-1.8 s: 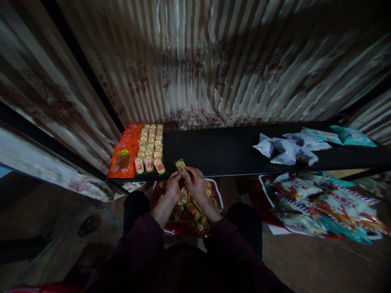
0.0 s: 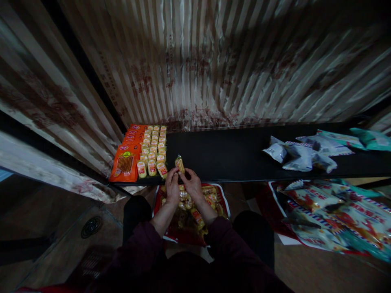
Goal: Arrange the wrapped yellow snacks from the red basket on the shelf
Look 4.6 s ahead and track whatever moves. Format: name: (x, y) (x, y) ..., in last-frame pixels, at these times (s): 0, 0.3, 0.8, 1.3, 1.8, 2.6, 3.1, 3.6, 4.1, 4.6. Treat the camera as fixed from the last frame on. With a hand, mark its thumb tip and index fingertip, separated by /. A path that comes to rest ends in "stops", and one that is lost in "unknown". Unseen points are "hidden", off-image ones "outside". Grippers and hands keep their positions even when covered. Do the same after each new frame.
yellow wrapped snack with red label: (180, 165) (181, 165) (179, 162) (179, 159) (177, 153) (176, 145) (174, 140) (173, 135) (173, 132) (171, 130)
left hand: (176, 174)/(179, 169) (179, 174)/(180, 169) (179, 172)/(178, 165) (178, 166)/(178, 162) (177, 159)/(178, 155) (176, 150)/(177, 146) (176, 144)/(176, 141) (176, 138)/(176, 136) (175, 135)/(176, 133) (175, 134)/(176, 132)
right hand: (181, 172)/(182, 169) (185, 170)/(184, 166) (183, 167)/(183, 163) (182, 164)/(182, 161) (181, 158)/(181, 157) (179, 149)/(179, 148) unknown

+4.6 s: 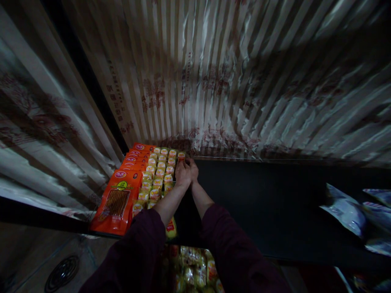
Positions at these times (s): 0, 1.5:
right hand: (183, 164)/(184, 162) (177, 167)/(174, 160)

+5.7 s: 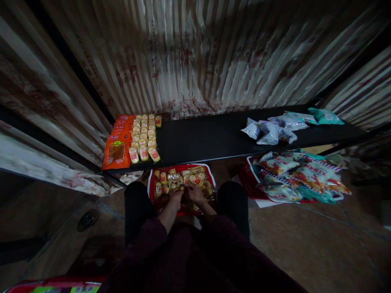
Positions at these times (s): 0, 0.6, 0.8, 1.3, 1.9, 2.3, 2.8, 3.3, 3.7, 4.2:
left hand: (182, 183)/(181, 182) (180, 182)/(176, 178) (180, 182)/(177, 177) (177, 180)/(175, 180) (178, 186)/(176, 184) (181, 187)/(177, 186) (183, 188)/(178, 187) (184, 190)/(180, 186) (184, 191)/(182, 184) (184, 185)/(182, 183)
right hand: (188, 188)/(183, 186) (185, 185)/(185, 183) (186, 186)/(185, 182) stops

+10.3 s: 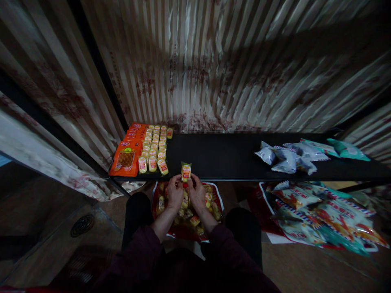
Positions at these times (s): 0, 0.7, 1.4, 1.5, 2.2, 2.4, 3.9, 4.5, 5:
yellow wrapped snack with red label: (186, 173) (182, 159) (179, 148) (179, 147) (175, 140) (174, 138) stops
left hand: (179, 184)/(182, 177) (178, 170)/(180, 164) (177, 157)/(178, 153) (177, 155)/(178, 151) (176, 146)/(176, 144) (176, 144)/(177, 141) (175, 142)/(175, 138) stops
right hand: (190, 179)/(189, 174) (186, 164)/(185, 161) (181, 153)/(181, 151) (181, 152)/(181, 150) (178, 144)/(178, 142) (176, 143)/(176, 140) stops

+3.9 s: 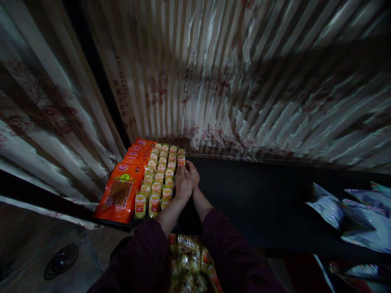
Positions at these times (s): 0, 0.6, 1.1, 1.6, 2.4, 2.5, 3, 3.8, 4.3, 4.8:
yellow wrapped snack with red label: (166, 206) (166, 206) (166, 206) (166, 206) (166, 206) (166, 205) (166, 201) (168, 194) hidden hidden
left hand: (186, 172)/(186, 165) (185, 172)/(185, 165) (186, 171)/(185, 164) (185, 171)/(184, 164) (187, 183)/(190, 173) (184, 186)/(188, 175) (175, 216)/(177, 197) (167, 222)/(165, 200) (164, 218)/(168, 198) (168, 218)/(170, 199)
right hand: (185, 170)/(184, 163) (184, 170)/(183, 165) (185, 171)/(184, 164) (185, 171)/(184, 165) (185, 177)/(183, 171) (181, 177)/(180, 171) (180, 175)/(176, 171) (179, 190)/(176, 181) stops

